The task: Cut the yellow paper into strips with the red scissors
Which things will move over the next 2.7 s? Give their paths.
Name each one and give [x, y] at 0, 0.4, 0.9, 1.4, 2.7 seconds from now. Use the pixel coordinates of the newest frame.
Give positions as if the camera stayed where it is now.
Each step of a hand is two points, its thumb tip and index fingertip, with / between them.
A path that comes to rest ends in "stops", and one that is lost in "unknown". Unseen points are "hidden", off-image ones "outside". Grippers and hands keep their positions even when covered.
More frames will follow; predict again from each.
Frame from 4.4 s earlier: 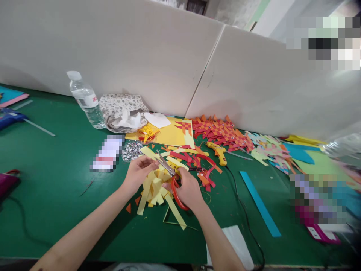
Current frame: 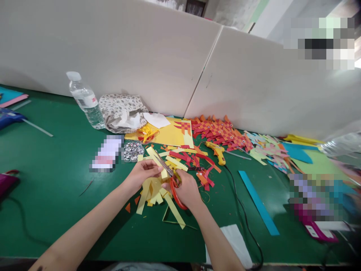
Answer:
red-handled scissors: [172, 178] [172, 178] [187, 171] [183, 174] [189, 170]
pale yellow paper strip: [157, 162] [158, 163] [164, 166] [160, 171] [162, 166]
left hand: [164, 168]/[161, 169] [164, 170]/[162, 170] [167, 172]/[162, 171] [157, 159]/[155, 160] [166, 173]/[160, 171]
right hand: [164, 182]/[178, 183] [165, 183]/[180, 184] [169, 179]/[179, 175] [166, 183]/[176, 178] [173, 175]/[181, 174]

